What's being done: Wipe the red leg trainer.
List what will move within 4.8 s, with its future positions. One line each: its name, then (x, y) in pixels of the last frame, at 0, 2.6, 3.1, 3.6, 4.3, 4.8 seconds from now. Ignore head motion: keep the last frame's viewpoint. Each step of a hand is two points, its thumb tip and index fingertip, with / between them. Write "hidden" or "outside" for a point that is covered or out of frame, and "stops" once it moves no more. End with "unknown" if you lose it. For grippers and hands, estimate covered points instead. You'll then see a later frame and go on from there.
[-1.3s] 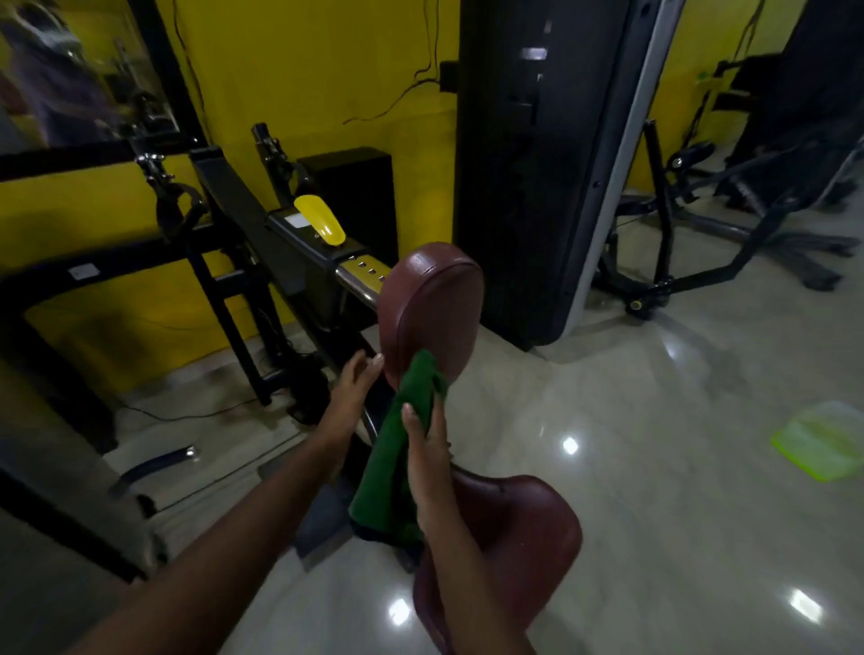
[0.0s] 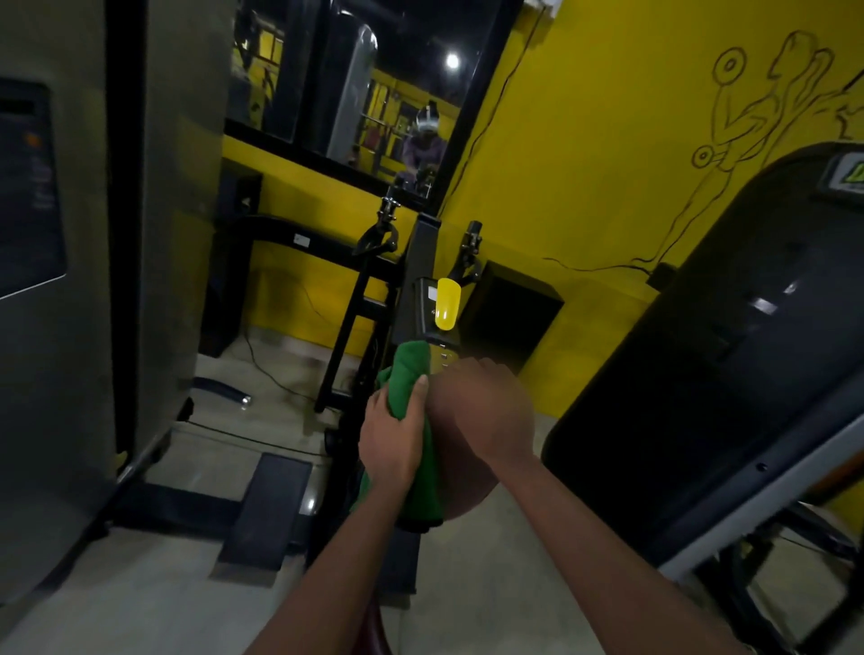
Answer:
green towel: (409, 435) hidden (387, 543) outside outside outside

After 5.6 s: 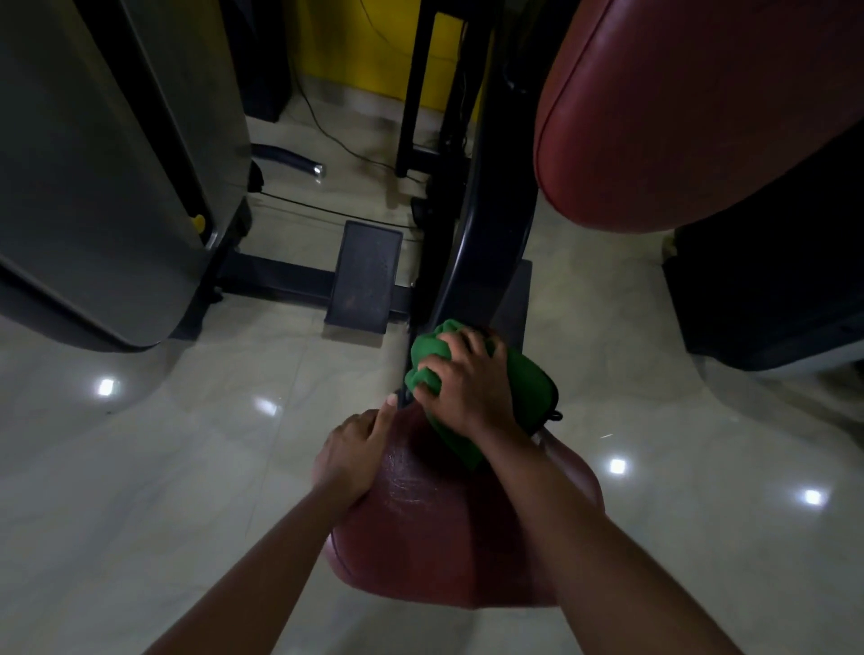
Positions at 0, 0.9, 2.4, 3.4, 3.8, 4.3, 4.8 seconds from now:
green towel: (481, 392) (521, 405) (562, 567) (462, 536) (409, 527) (476, 388) (447, 526)
left hand: (391, 397)/(393, 420) (451, 418)/(409, 405) (469, 420)/(438, 381) (408, 402)/(403, 410) (344, 390)/(372, 428) (368, 400)/(379, 426) (364, 412)/(361, 401)
right hand: (417, 383)/(428, 373) (481, 368)/(509, 345) (574, 533)/(618, 570) (442, 469)/(490, 459) (352, 492)/(388, 440) (437, 369)/(448, 343) (429, 482)/(451, 446)

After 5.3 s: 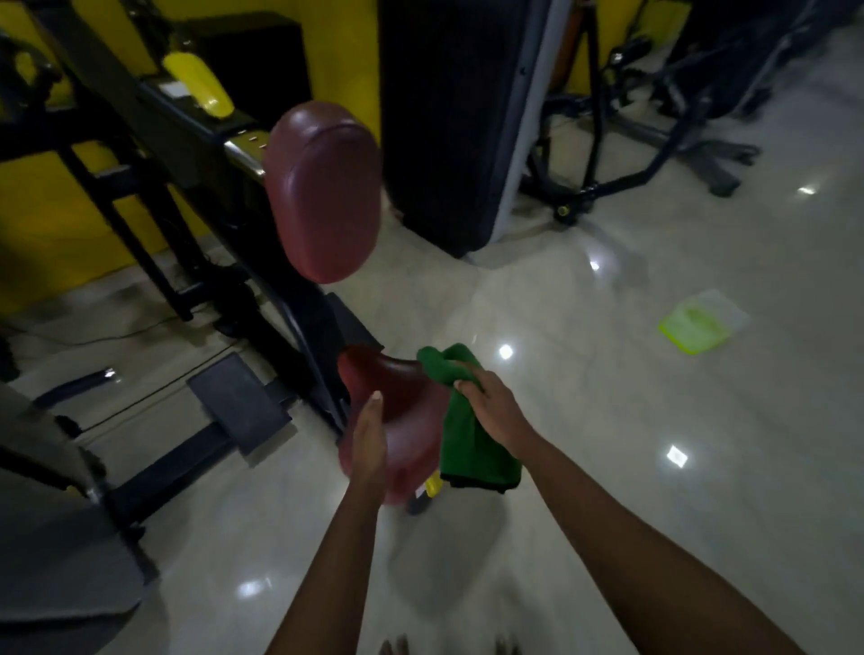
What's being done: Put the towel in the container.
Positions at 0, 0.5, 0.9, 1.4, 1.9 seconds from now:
green towel: (470, 421) (715, 425) outside outside outside
left hand: (385, 390)/(388, 395) (665, 364)/(636, 354) outside outside outside
right hand: (460, 380)/(452, 368) (746, 381)/(733, 360) outside outside outside

